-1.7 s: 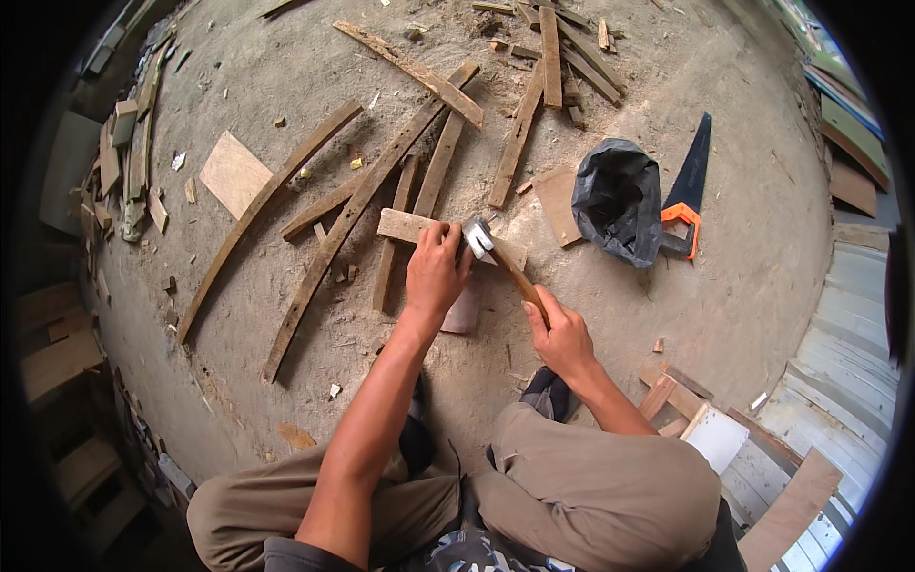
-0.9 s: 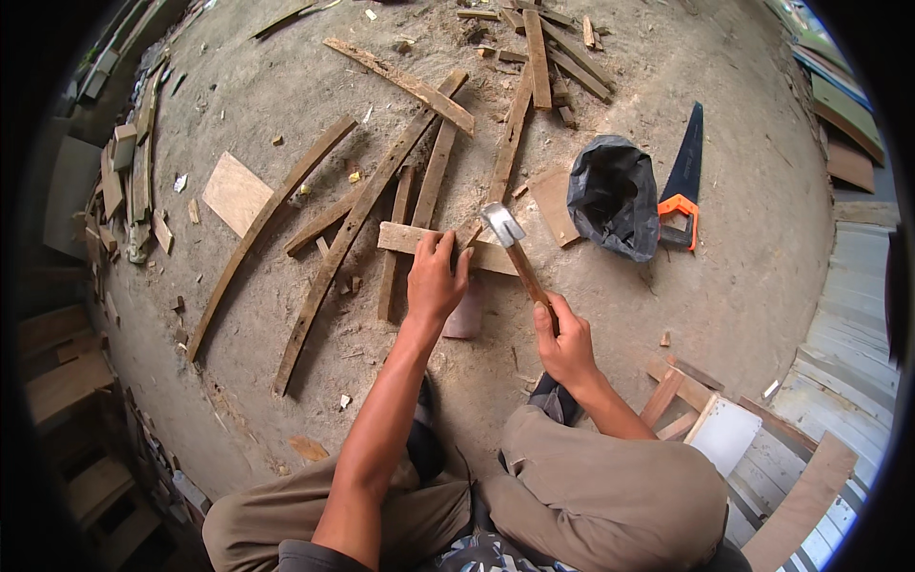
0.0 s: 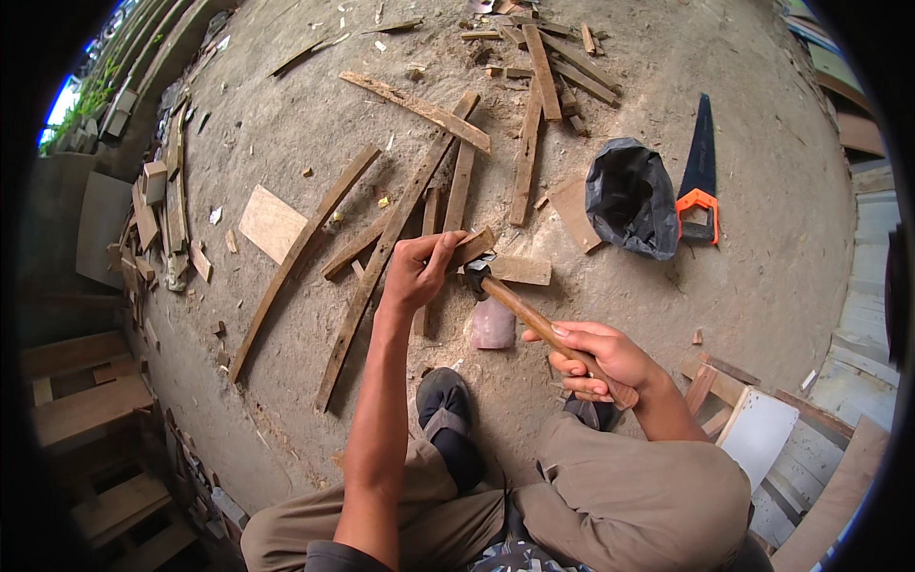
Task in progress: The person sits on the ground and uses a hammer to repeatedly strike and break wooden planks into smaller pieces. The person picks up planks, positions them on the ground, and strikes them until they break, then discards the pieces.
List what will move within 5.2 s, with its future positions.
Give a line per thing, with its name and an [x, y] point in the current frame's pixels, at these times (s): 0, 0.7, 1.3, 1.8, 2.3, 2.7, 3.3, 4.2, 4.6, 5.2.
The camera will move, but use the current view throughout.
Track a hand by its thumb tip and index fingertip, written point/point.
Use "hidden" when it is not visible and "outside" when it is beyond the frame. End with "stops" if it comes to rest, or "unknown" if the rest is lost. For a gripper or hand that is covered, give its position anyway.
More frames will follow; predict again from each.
claw hammer with wooden handle: [538, 323] [534, 328] [539, 316] [513, 336] [528, 353] [529, 347] [531, 335] [528, 343] [535, 337] [522, 336]
short brown wooden block: [463, 250] [460, 255] [469, 245] [473, 258] [478, 290] [487, 275] [488, 257] [476, 265] [486, 263] [477, 268]
left hand: [453, 234]/[462, 234] [450, 237]/[458, 249] [458, 239]/[453, 255] [457, 243]/[447, 267] [484, 298]/[469, 284] [485, 283]/[465, 278] [456, 226]/[452, 260] [446, 238]/[443, 274] [449, 239]/[452, 270] [441, 249]/[449, 277]
right hand: [563, 331]/[528, 339] [572, 330]/[532, 347] [576, 332]/[537, 339] [530, 368]/[519, 371] [546, 382]/[537, 392] [544, 381]/[535, 391] [539, 370]/[532, 380] [537, 370]/[530, 380] [538, 365]/[537, 375] [531, 360]/[528, 368]

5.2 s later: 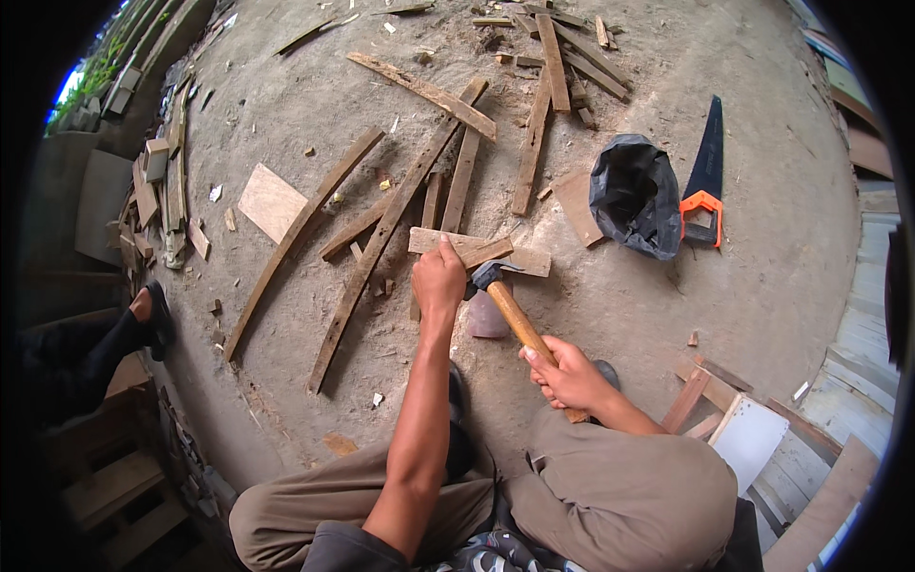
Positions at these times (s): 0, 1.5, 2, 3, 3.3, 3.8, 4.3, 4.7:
claw hammer with wooden handle: [520, 326] [576, 272] [601, 267] [596, 232] [581, 256] [647, 227] [642, 224] [634, 234]
short brown wooden block: [479, 255] [611, 177] [486, 240] [506, 251] stops
left hand: [444, 234]/[450, 262] [620, 209]/[597, 195] [496, 258]/[473, 253] [498, 267]/[481, 266] [487, 266]/[480, 265] [488, 267]/[480, 267] [494, 270]/[479, 268] [487, 268]/[483, 267]
right hand: [528, 352]/[525, 359] [560, 308]/[568, 310] [584, 309]/[581, 296] [592, 290]/[596, 282] [586, 295]/[593, 296] [630, 256]/[621, 273] [618, 262]/[609, 277] [604, 268]/[596, 281]

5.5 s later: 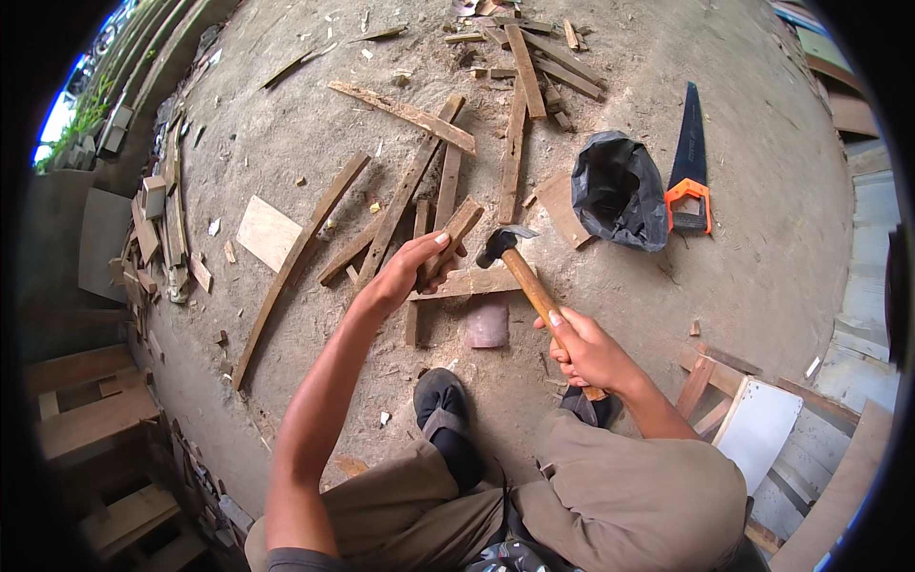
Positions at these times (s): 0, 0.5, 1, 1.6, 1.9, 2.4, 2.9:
claw hammer with wooden handle: [536, 293] [525, 323] [524, 335] [533, 362] [611, 252] [541, 331] [542, 349]
short brown wooden block: [450, 239] [451, 255] [458, 268] [480, 297] [520, 319] [482, 252] [482, 278]
left hand: [446, 233]/[458, 257] [448, 259]/[443, 244] [453, 276]/[447, 261] [475, 292]/[458, 294] [500, 297]/[499, 334] [465, 235]/[449, 273] [467, 261]/[450, 278]
right hand: [554, 315]/[540, 330] [551, 338]/[542, 358] [552, 347]/[543, 367] [554, 377]/[547, 397] [604, 297]/[601, 316] [566, 356]/[555, 369] [572, 370]/[563, 387]

